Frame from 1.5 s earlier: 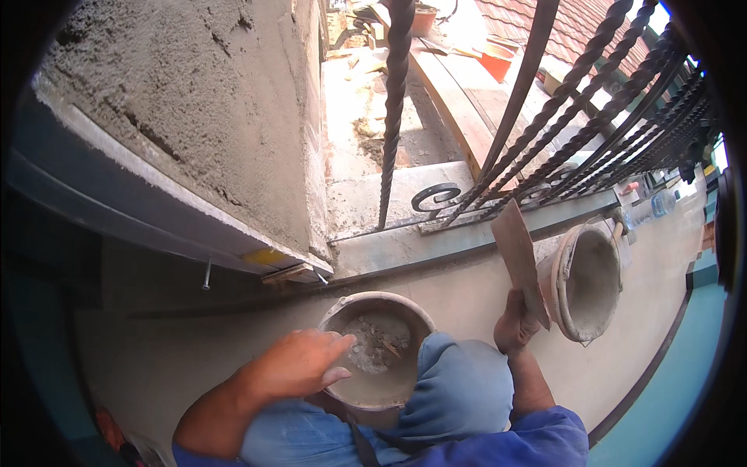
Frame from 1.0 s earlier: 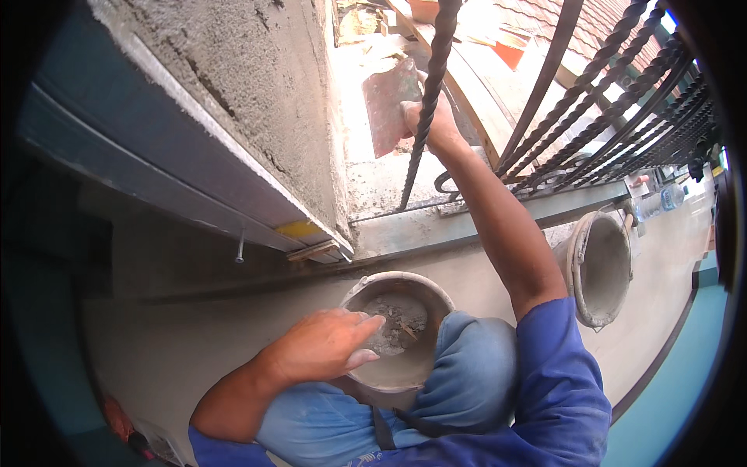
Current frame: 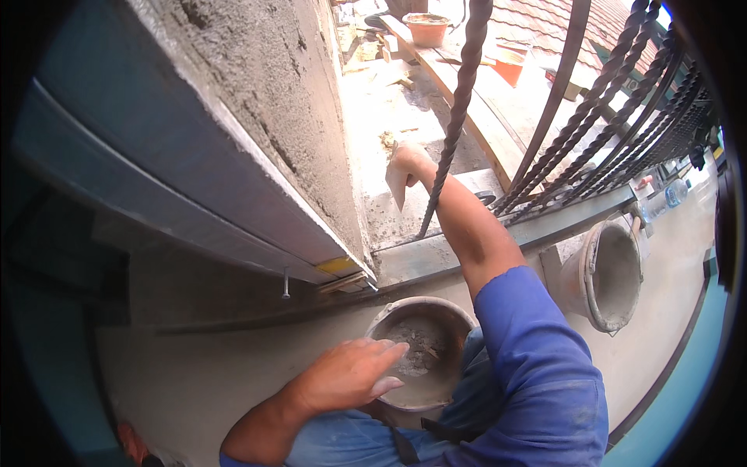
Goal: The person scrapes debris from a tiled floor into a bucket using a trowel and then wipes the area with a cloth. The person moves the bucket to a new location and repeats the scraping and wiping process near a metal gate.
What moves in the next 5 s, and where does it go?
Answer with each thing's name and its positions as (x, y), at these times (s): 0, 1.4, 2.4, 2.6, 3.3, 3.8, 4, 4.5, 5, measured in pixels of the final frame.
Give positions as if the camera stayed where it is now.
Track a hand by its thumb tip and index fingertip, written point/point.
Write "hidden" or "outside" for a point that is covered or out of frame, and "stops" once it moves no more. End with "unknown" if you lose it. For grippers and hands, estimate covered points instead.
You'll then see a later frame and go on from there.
flat reddish scraper: (397, 184) (398, 191) (457, 190) (460, 182) (447, 138) (445, 138) (452, 151) (467, 181) (451, 184)
left hand: (398, 383)/(403, 346) (407, 391)/(414, 353) (404, 381)/(411, 343) (406, 383)/(412, 345) (423, 361)/(423, 329) (461, 256)/(456, 234) (462, 258)/(457, 233) (458, 253)/(457, 235) (456, 259)/(454, 233)
right hand: (395, 165)/(394, 162) (403, 184)/(402, 184) (452, 175)/(448, 174) (451, 171)/(449, 170) (466, 143)/(455, 132) (455, 150)/(454, 145) (462, 158)/(460, 155) (462, 177)/(460, 178) (441, 173)/(441, 181)

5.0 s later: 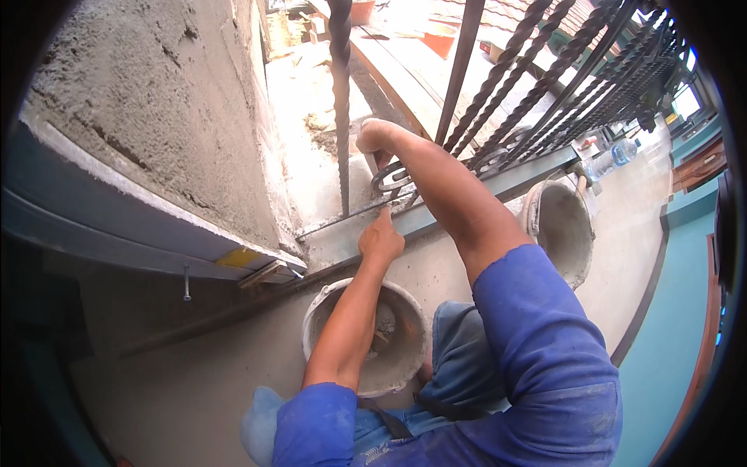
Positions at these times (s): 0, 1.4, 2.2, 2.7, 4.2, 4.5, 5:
flat reddish scraper: (376, 159) (389, 155) (386, 125) (426, 246) (392, 252) (396, 253) (447, 261)
left hand: (389, 235)/(385, 209) (391, 234)/(386, 207) (397, 246)/(406, 218) (360, 243)/(349, 229) (382, 241)/(364, 215) (383, 246)/(364, 210) (407, 228)/(384, 197)
right hand: (364, 148)/(365, 156) (376, 140)/(378, 147) (410, 150)/(413, 149) (436, 240)/(441, 237) (405, 246)/(402, 234) (419, 255)/(414, 253) (465, 271)/(459, 258)

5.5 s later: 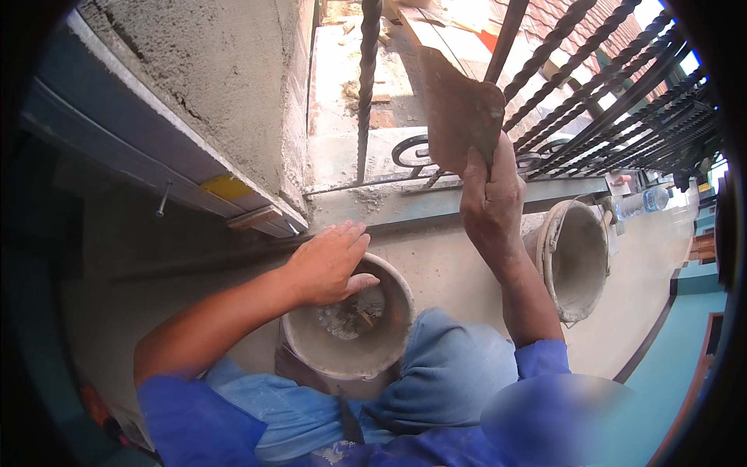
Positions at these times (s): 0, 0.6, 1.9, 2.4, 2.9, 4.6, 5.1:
flat reddish scraper: (461, 113) (391, 98) (373, 118) (366, 158) (370, 160) (420, 141) (385, 123)
left hand: (370, 280)/(361, 236) (324, 286)/(312, 254) (329, 285)/(321, 257) (327, 285)/(320, 255) (324, 282)/(316, 259) (328, 281)/(318, 266) (324, 272)/(319, 261)
right hand: (475, 153)/(482, 121) (396, 95)/(401, 95) (395, 135)/(398, 134) (390, 151)/(387, 150) (390, 148)/(387, 146) (420, 152)/(419, 150) (390, 128)/(392, 126)

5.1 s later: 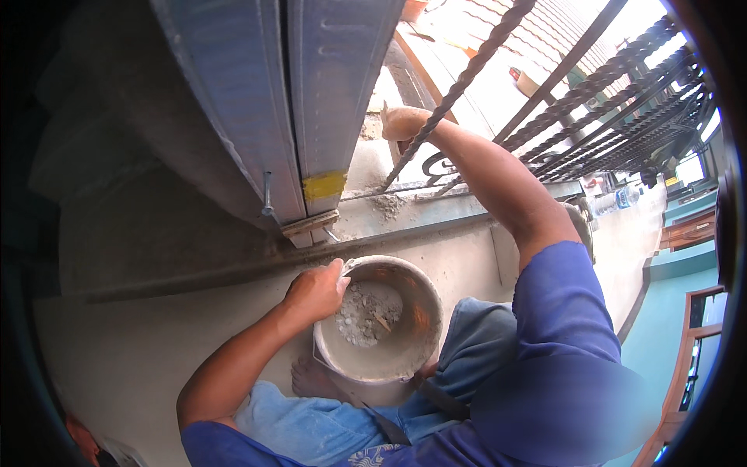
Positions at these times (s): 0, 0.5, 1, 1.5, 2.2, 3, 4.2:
flat reddish scraper: (394, 134) (475, 168) (421, 211) (396, 204) (368, 213) (392, 212) (365, 223)
cement-stained bucket with debris: (377, 320) (380, 320) (372, 320) (370, 306) (374, 289) (371, 290) (367, 290)
left hand: (347, 281)/(338, 270) (338, 285)/(337, 255) (325, 280)/(326, 268) (322, 275)/(323, 275) (313, 269)/(315, 272) stops
right hand: (399, 139)/(400, 137) (494, 187)/(483, 173) (440, 233)/(439, 228) (409, 222)/(408, 214) (384, 227)/(383, 218) (387, 227)/(381, 205) (377, 244)/(370, 231)

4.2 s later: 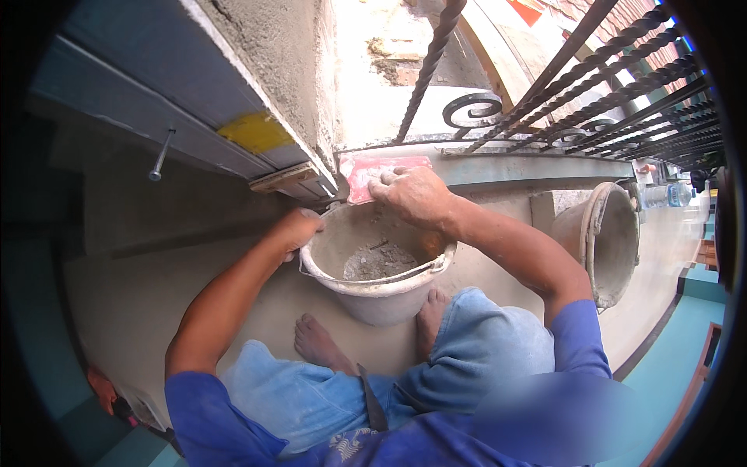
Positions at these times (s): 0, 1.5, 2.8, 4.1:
flat reddish scraper: (379, 177) (372, 207) (388, 152) (361, 179)
cement-stained bucket with debris: (377, 252) (376, 254) (377, 254) (361, 253)
right hand: (392, 201)/(385, 186) (406, 208)/(392, 195) (414, 154)/(412, 152) (403, 195)/(398, 184)

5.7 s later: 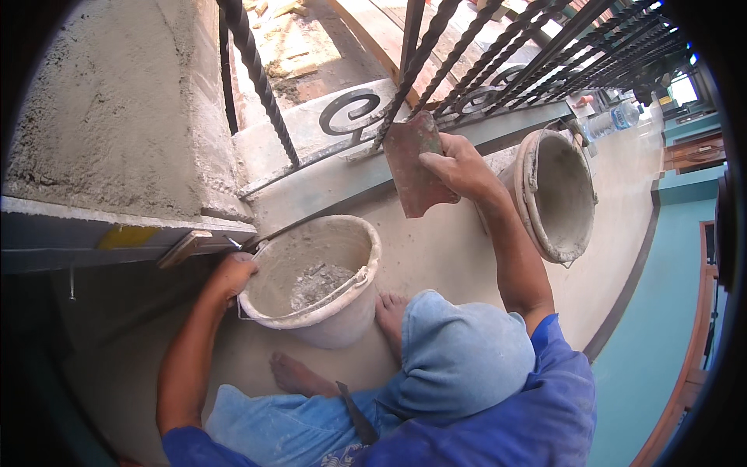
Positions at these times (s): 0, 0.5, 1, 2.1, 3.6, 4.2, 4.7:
flat reddish scraper: (418, 165) (446, 169) (408, 154) (416, 186) (391, 243) (271, 236) (272, 242)
cement-stained bucket with debris: (313, 276) (316, 276) (324, 273) (268, 334) (240, 350) (209, 388) (191, 349)
left hand: (257, 267)/(262, 270) (260, 267)/(263, 271) (263, 264)/(265, 269) (220, 307)/(217, 283) (192, 350)/(188, 332) (208, 431)/(203, 424) (195, 392)/(198, 384)
right hand: (430, 160)/(421, 158) (465, 167)/(459, 159) (406, 152)/(410, 137) (443, 191)/(428, 185) (400, 239)/(400, 227) (307, 235)/(295, 232) (287, 238)/(277, 239)

